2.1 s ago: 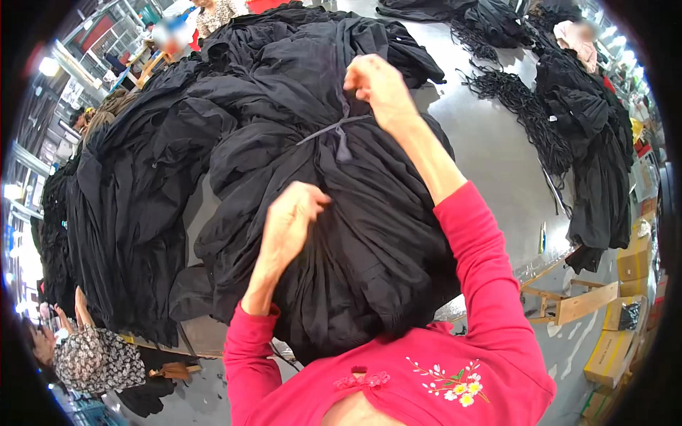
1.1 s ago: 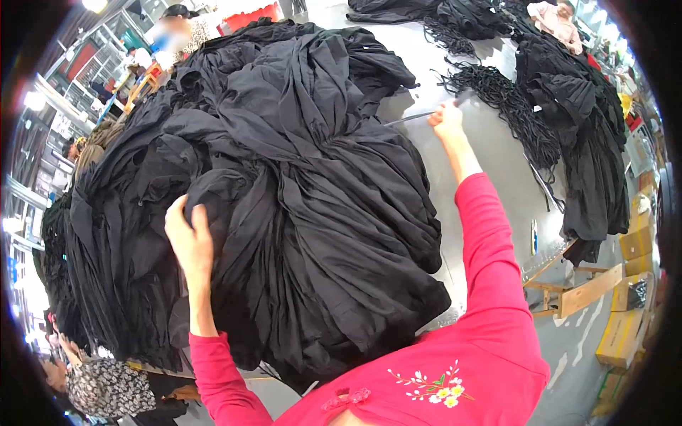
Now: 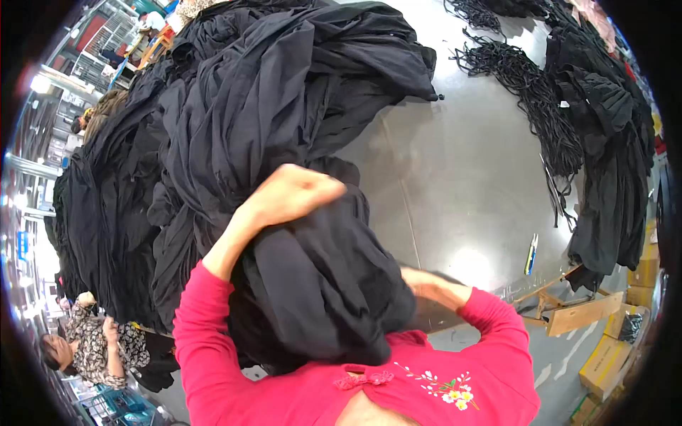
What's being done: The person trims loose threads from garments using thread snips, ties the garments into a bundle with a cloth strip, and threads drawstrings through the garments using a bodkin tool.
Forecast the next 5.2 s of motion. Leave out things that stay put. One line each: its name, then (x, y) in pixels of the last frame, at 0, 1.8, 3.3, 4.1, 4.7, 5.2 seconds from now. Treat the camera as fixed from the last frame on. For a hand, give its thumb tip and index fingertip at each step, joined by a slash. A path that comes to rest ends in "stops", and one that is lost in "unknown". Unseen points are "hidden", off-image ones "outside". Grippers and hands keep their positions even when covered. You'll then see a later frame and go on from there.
bundle of black garments: (288, 186) (316, 166) (393, 135) stops
gray cloth strip: hidden (397, 224) (443, 194) (443, 194) hidden hidden
blue and yellow thread snips: (531, 255) (531, 255) (531, 255) (599, 231) (594, 236) (594, 236)
long metal bodkin: (555, 190) (555, 190) hidden (454, 199) (475, 174) (505, 199)
bunch of black drawstrings: (533, 98) (533, 98) (533, 98) (533, 98) (546, 114) (552, 134)
left hand: (333, 191)/(327, 197) (362, 237)/(396, 205) (535, 215)/(546, 212) (476, 203)/(466, 206) (519, 162)/(514, 180) (541, 196)/(537, 210)
right hand: (370, 275)/(354, 271) (385, 290)/(385, 275) (546, 233)/(544, 226) (596, 237)/(597, 237) (575, 165)/(585, 169) (526, 237)/(522, 240)

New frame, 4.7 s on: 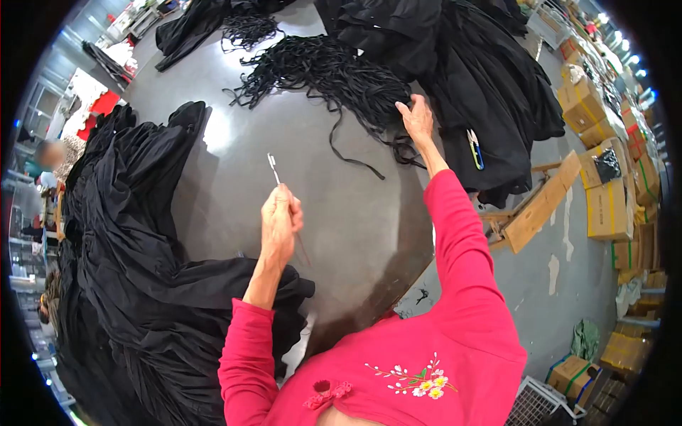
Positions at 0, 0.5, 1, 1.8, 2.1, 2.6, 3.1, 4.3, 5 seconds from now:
long metal bodkin: (286, 204) (341, 206) hidden hidden (326, 160) (350, 156) (324, 147) (145, 392) (190, 404)
bunch of black drawstrings: (341, 80) (314, 117) (315, 102) (341, 114) (332, 103) stops
single black drawstring: hidden hidden hidden hidden hidden hidden hidden (180, 368) (198, 364)
left hand: (281, 185)/(289, 204) (345, 183)/(353, 199) (253, 165)/(256, 199) (165, 64)/(164, 64) (335, 161)/(325, 171) (366, 165)/(349, 153) (341, 152)/(324, 137) (140, 354)/(152, 359) (203, 364)/(208, 368)
right hand: (399, 102)/(416, 95) (355, 233)/(358, 236) (314, 156)/(310, 139) (393, 126)/(385, 106) (379, 164)/(383, 163) (370, 181)/(365, 191) (585, 365)/(585, 368) (226, 317)/(216, 306) (196, 363)/(189, 359)

